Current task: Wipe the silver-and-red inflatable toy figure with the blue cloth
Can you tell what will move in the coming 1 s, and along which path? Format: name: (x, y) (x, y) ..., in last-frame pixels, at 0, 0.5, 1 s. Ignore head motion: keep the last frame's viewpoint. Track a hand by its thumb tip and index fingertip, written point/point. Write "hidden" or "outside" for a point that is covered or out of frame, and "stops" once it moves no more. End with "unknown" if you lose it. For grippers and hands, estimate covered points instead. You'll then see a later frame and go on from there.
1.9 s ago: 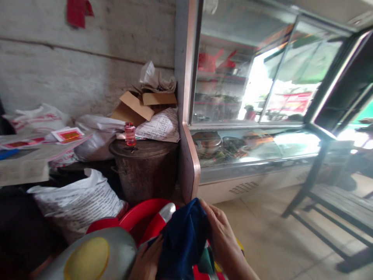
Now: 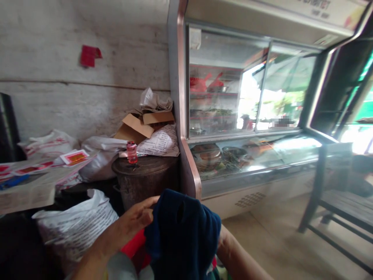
blue cloth: (183, 235) (188, 238) (188, 248)
left hand: (157, 212)/(170, 205) (155, 219)/(166, 216) (146, 208)/(150, 208)

